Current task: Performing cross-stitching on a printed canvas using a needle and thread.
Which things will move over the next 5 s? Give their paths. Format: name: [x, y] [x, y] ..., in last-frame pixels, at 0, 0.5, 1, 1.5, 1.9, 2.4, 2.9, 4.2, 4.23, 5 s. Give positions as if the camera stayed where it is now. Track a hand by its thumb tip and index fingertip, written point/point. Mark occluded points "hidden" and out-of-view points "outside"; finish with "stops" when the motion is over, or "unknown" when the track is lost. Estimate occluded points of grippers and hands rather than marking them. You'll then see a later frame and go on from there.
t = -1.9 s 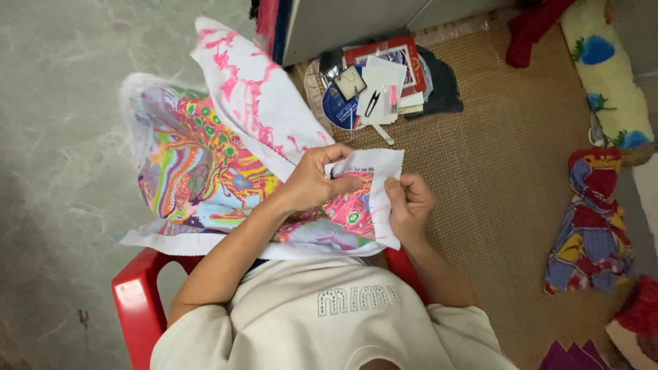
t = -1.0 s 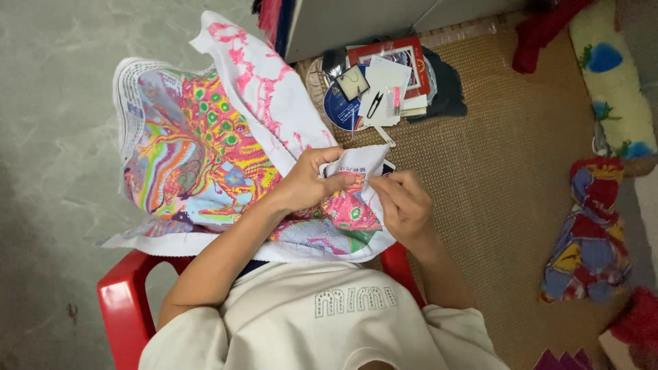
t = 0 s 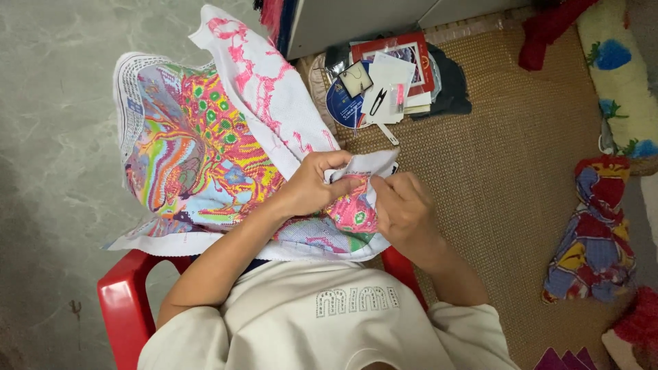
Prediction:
needle with pink thread: [370, 178] [367, 177] [367, 181] [368, 182] [369, 179] [368, 177] [359, 194] [365, 172] stops
left hand: [358, 183]/[368, 169] [358, 182]/[364, 164] [358, 183]/[366, 169] [358, 182]/[366, 170] [360, 181]/[363, 166] [359, 179]/[363, 165] [361, 170]/[365, 158] [360, 171]/[356, 161] stops
right hand: [383, 186]/[370, 182] [379, 178]/[371, 178] [377, 178]/[366, 178] [377, 181]/[365, 178] [379, 177]/[369, 175] [377, 178]/[368, 176] [365, 212]/[357, 212] [379, 175]/[367, 173] stops

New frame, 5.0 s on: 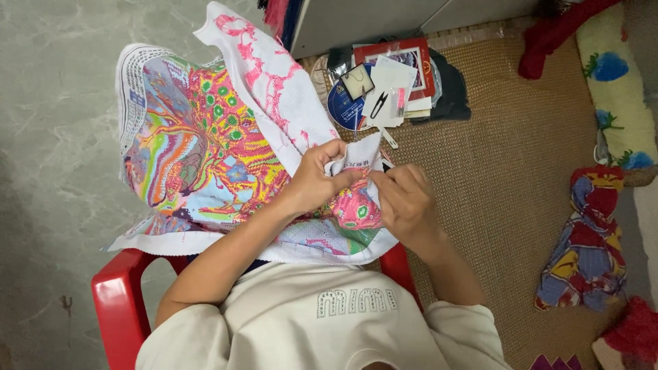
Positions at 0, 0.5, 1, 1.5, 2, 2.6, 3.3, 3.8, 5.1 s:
needle with pink thread: [368, 174] [366, 176] [368, 178] [370, 182] [372, 182] [371, 187] [371, 187] [365, 178] [375, 169]
left hand: [359, 173]/[360, 163] [363, 178]/[366, 168] [363, 176]/[363, 164] [360, 181]/[365, 166] [362, 181]/[366, 167] [359, 183]/[367, 171] [366, 182]/[366, 172] [369, 183]/[366, 172] [367, 174]/[360, 161]
right hand: [385, 179]/[370, 175] [380, 180]/[369, 177] [377, 177]/[370, 178] [378, 179]/[368, 178] [380, 181]/[372, 182] [376, 186]/[372, 187] [374, 185]/[374, 183] [372, 187]/[363, 182] [378, 174]/[376, 172]

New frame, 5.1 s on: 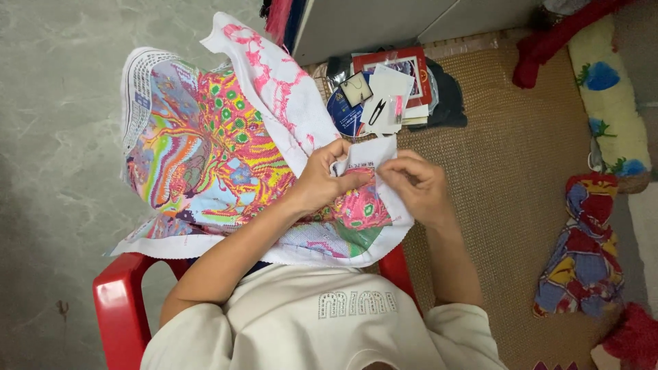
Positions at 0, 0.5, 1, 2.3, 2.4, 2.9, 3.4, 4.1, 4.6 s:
needle with pink thread: [376, 171] [386, 167] [379, 173] [376, 173] [376, 173] [376, 177] [377, 176] [361, 228] [458, 149]
right hand: [379, 175]/[377, 173] [393, 166]/[388, 165] [396, 179]/[381, 174] [393, 176]/[379, 173] [394, 176]/[381, 175] [389, 176]/[374, 176] [385, 175]/[375, 175] [369, 263]/[358, 263] [518, 144]/[510, 154]

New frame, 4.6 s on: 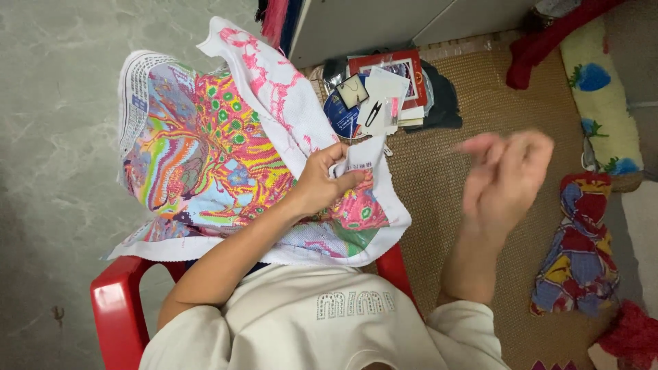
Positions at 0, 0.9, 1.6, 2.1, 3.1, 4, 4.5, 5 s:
needle with pink thread: [452, 150] [368, 179] [368, 178] [369, 176] [372, 184] [365, 179] [350, 247] [395, 190]
left hand: [365, 173]/[362, 164] [357, 178]/[360, 163] [361, 177]/[359, 164] [362, 177]/[360, 167] [364, 182]/[367, 169] [362, 168]/[366, 163] [360, 159]/[363, 149] [365, 178]/[363, 158]
right hand: [511, 145]/[503, 155] [384, 185]/[371, 180] [386, 183]/[370, 178] [384, 182]/[371, 179] [383, 180]/[369, 180] [366, 180]/[366, 177] [356, 307]/[350, 305] [401, 201]/[392, 197]

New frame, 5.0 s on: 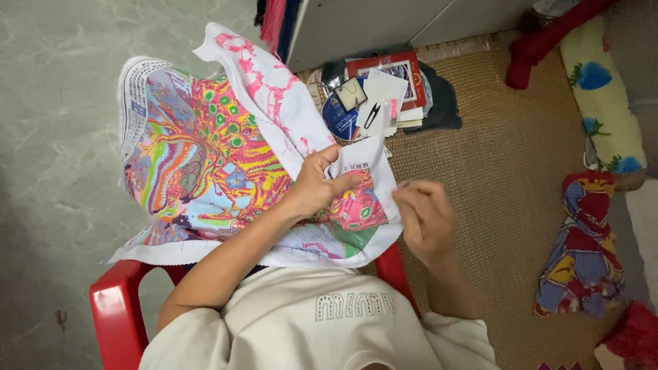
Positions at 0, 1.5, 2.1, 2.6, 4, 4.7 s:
needle with pink thread: [394, 190] [423, 174] [374, 176] [373, 175] [372, 183] [373, 185]
left hand: [364, 178]/[362, 158] [370, 175]/[365, 161] [367, 179]/[364, 163] [367, 179]/[366, 163] [365, 183]/[369, 170] [363, 183]/[366, 172]
right hand: [401, 201]/[391, 197] [442, 166]/[432, 163] [386, 180]/[375, 176] [386, 179]/[374, 178] [380, 181]/[370, 180] [379, 182]/[374, 180]

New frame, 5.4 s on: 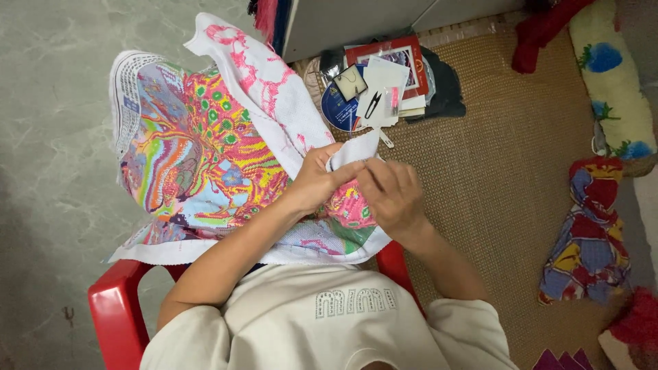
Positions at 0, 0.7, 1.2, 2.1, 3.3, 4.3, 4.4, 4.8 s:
colorful printed cross-stitch canvas: [245, 166] [245, 167] [246, 168] [229, 126] [286, 151] [279, 145] stops
needle with pink thread: [361, 169] [350, 249] [368, 180] [358, 155] [416, 165] [386, 161] stops
left hand: [363, 163]/[365, 159] [356, 159]/[356, 144] [362, 169]/[356, 154] [335, 149]/[328, 131] [378, 163]/[377, 145] stops
right hand: [364, 173]/[358, 172] [377, 302]/[362, 299] [371, 176]/[383, 186] [364, 136]/[362, 151] [427, 155]/[428, 150] [401, 168]/[387, 163] stops

